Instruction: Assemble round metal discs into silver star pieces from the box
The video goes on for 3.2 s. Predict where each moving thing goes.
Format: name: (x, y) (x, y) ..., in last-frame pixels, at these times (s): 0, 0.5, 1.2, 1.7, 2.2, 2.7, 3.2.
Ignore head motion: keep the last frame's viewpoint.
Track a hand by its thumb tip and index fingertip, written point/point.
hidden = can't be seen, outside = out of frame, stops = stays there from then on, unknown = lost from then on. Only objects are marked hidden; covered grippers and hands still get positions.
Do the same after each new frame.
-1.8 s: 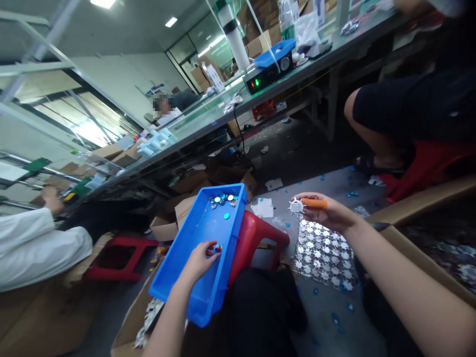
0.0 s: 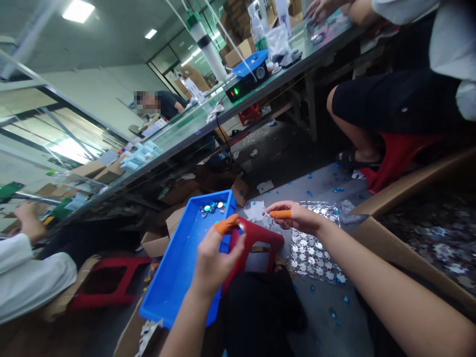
round metal disc: (241, 227) (266, 225) (270, 222) (274, 222) (273, 211) stops
left hand: (243, 236)/(235, 216) (266, 234)/(262, 215) (264, 229)/(264, 219) (266, 230)/(269, 222) (272, 220)/(261, 207) (273, 222)/(270, 212) (273, 217)/(271, 212)
right hand: (270, 216)/(265, 213) (271, 218)/(266, 216) (271, 220)/(266, 218) (272, 222)/(267, 219) (276, 211)/(268, 204) (273, 217)/(267, 209) (276, 216)/(269, 210)

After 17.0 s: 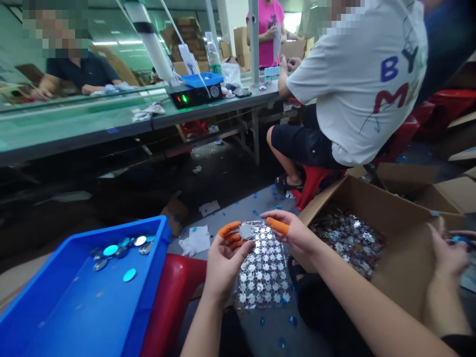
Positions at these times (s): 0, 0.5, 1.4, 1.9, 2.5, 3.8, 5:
silver star piece: (246, 231) (251, 228) (249, 230) (249, 233) (248, 235) (246, 236) (249, 244)
left hand: (250, 242)/(238, 224) (254, 235)/(244, 221) (246, 241)/(245, 232) (246, 244)/(246, 233) (244, 244)/(245, 234) (245, 245)/(244, 238) (241, 244)/(241, 242)
right hand: (265, 225)/(260, 218) (256, 238)/(249, 217) (253, 240)/(249, 222) (253, 244)/(250, 228) (249, 247)/(248, 230) (249, 242)/(244, 234) (258, 254)/(252, 240)

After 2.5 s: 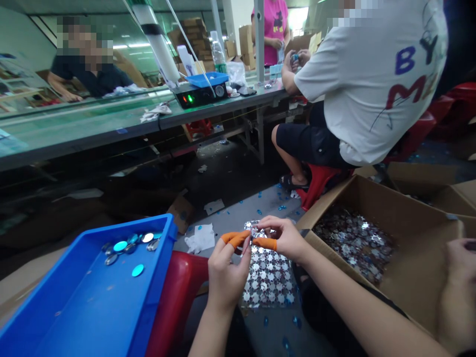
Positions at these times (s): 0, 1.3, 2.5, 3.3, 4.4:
left hand: (249, 244)/(249, 234) (249, 245)/(248, 237) (245, 244)/(246, 242) (247, 250)/(249, 243) (248, 251)/(247, 238)
right hand: (254, 247)/(253, 230) (254, 242)/(249, 233) (262, 254)/(257, 239) (258, 247)/(253, 238) (258, 241)/(253, 230)

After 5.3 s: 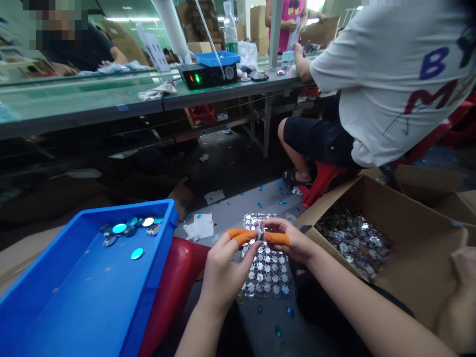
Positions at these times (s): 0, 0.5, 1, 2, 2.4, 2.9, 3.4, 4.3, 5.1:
silver star piece: (260, 234) (260, 238) (256, 234) (257, 236) (256, 233) (258, 233) (262, 229) (87, 292) hidden
left hand: (256, 245)/(257, 234) (254, 242)/(257, 238) (247, 236)/(248, 230) (253, 242)/(253, 233) (251, 241)/(252, 232) (253, 243)/(256, 233) (256, 245)/(258, 231) (104, 293)/(90, 285) (141, 255)/(134, 245)
right hand: (264, 239)/(258, 226) (265, 241)/(259, 229) (262, 240)/(255, 230) (261, 237)/(255, 228) (261, 235)/(255, 226) (262, 235)/(256, 227) (268, 231)/(262, 226) (232, 255)/(226, 242) (232, 250)/(227, 241)

